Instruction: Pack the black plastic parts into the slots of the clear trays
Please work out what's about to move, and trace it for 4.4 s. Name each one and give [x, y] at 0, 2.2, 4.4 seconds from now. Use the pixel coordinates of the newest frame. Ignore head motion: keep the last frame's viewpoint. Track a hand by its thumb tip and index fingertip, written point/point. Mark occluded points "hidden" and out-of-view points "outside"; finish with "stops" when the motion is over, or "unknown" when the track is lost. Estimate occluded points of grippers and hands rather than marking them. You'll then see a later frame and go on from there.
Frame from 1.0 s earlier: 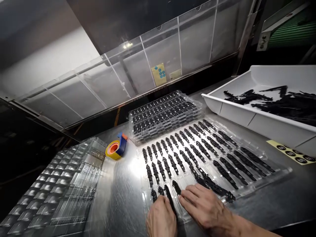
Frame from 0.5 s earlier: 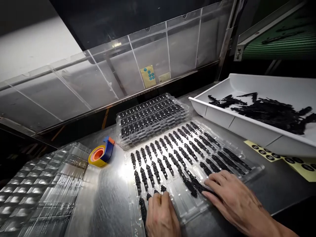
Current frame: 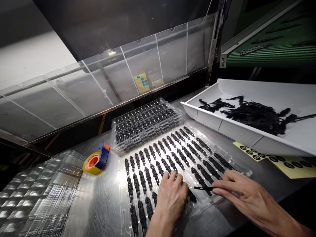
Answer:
black plastic part: [203, 189] [169, 190] [175, 198]
left hand: [182, 187]/[181, 188] [161, 202]/[162, 193] [163, 202]/[166, 194]
right hand: [215, 190]/[213, 190] [178, 200]/[173, 198] [192, 186]/[183, 184]

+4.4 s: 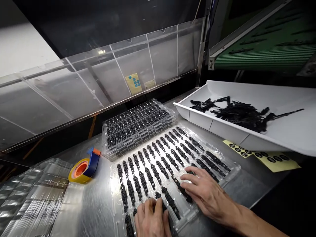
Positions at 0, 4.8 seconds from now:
black plastic part: [183, 190] [193, 179]
left hand: [158, 208]/[162, 199] [185, 197]/[185, 192]
right hand: [188, 188]/[178, 187] [201, 180]/[200, 183]

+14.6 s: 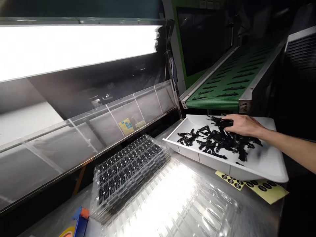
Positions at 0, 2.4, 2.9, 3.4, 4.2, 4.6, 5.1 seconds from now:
handful of black plastic parts: [221, 123] [211, 133] [178, 215] hidden hidden hidden hidden
black plastic part: hidden hidden hidden [121, 224] outside [119, 234] [119, 234]
black plastic part: hidden hidden hidden hidden hidden [135, 216] [142, 212]
right hand: [226, 126]/[222, 119] [202, 133]/[216, 140] [169, 191]/[168, 184] [119, 224]/[113, 227] [114, 233]/[117, 233] [144, 221]/[144, 221] [149, 212]/[147, 211]

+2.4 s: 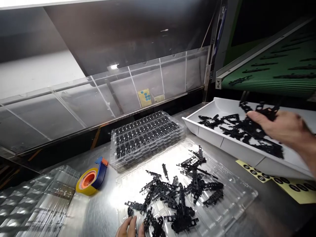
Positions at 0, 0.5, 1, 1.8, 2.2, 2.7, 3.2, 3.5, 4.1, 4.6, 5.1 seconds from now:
handful of black plastic parts: [259, 115] [193, 183] hidden hidden hidden hidden hidden hidden hidden hidden hidden
black plastic part: [134, 206] [137, 206] [123, 185] stops
black plastic part: hidden hidden [134, 175] [132, 188] [131, 181] stops
black plastic part: hidden hidden hidden hidden [149, 174] [155, 173] [141, 167] [143, 176] [143, 173] stops
black plastic part: hidden hidden hidden hidden hidden hidden hidden hidden hidden [166, 185] [142, 164]
black plastic part: hidden hidden hidden hidden hidden hidden hidden hidden hidden [164, 162] [157, 164]
right hand: [243, 115]/[260, 125] [188, 162]/[185, 157] [133, 175]/[128, 176] [128, 180]/[131, 181] [155, 179]/[155, 178] [160, 174]/[158, 173] [146, 162]/[143, 165] [142, 171]/[138, 173] [150, 167]/[151, 169] [169, 165]/[165, 165] [158, 162]/[153, 167]

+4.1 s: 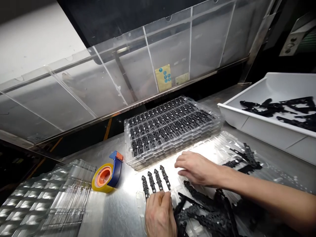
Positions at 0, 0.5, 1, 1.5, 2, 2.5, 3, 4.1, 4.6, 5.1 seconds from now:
black plastic part: hidden [203, 198] [169, 168] [167, 175] [170, 177] [173, 172] [173, 172] [173, 172] hidden hidden
black plastic part: hidden [198, 167] [189, 168] [180, 170] [181, 168] [184, 171] [184, 171] [184, 171] hidden hidden
black plastic part: hidden hidden hidden hidden hidden hidden hidden [189, 179] [193, 172] [187, 170]
black plastic part: hidden hidden hidden hidden hidden hidden [231, 182] [199, 166] [197, 169] [192, 162]
left hand: [166, 197]/[172, 192] [187, 200]/[195, 200] [163, 178]/[168, 175] [156, 177]/[159, 177] [167, 172]/[173, 166] [182, 193]/[186, 181] unknown
right hand: [179, 171]/[179, 172] [204, 171]/[197, 168] [188, 164]/[181, 170] [190, 187]/[181, 180] [185, 177]/[181, 175] [220, 193]/[211, 189] [240, 176]/[230, 177] [196, 162]/[196, 163] [195, 166]/[192, 167] [197, 180]/[199, 182]

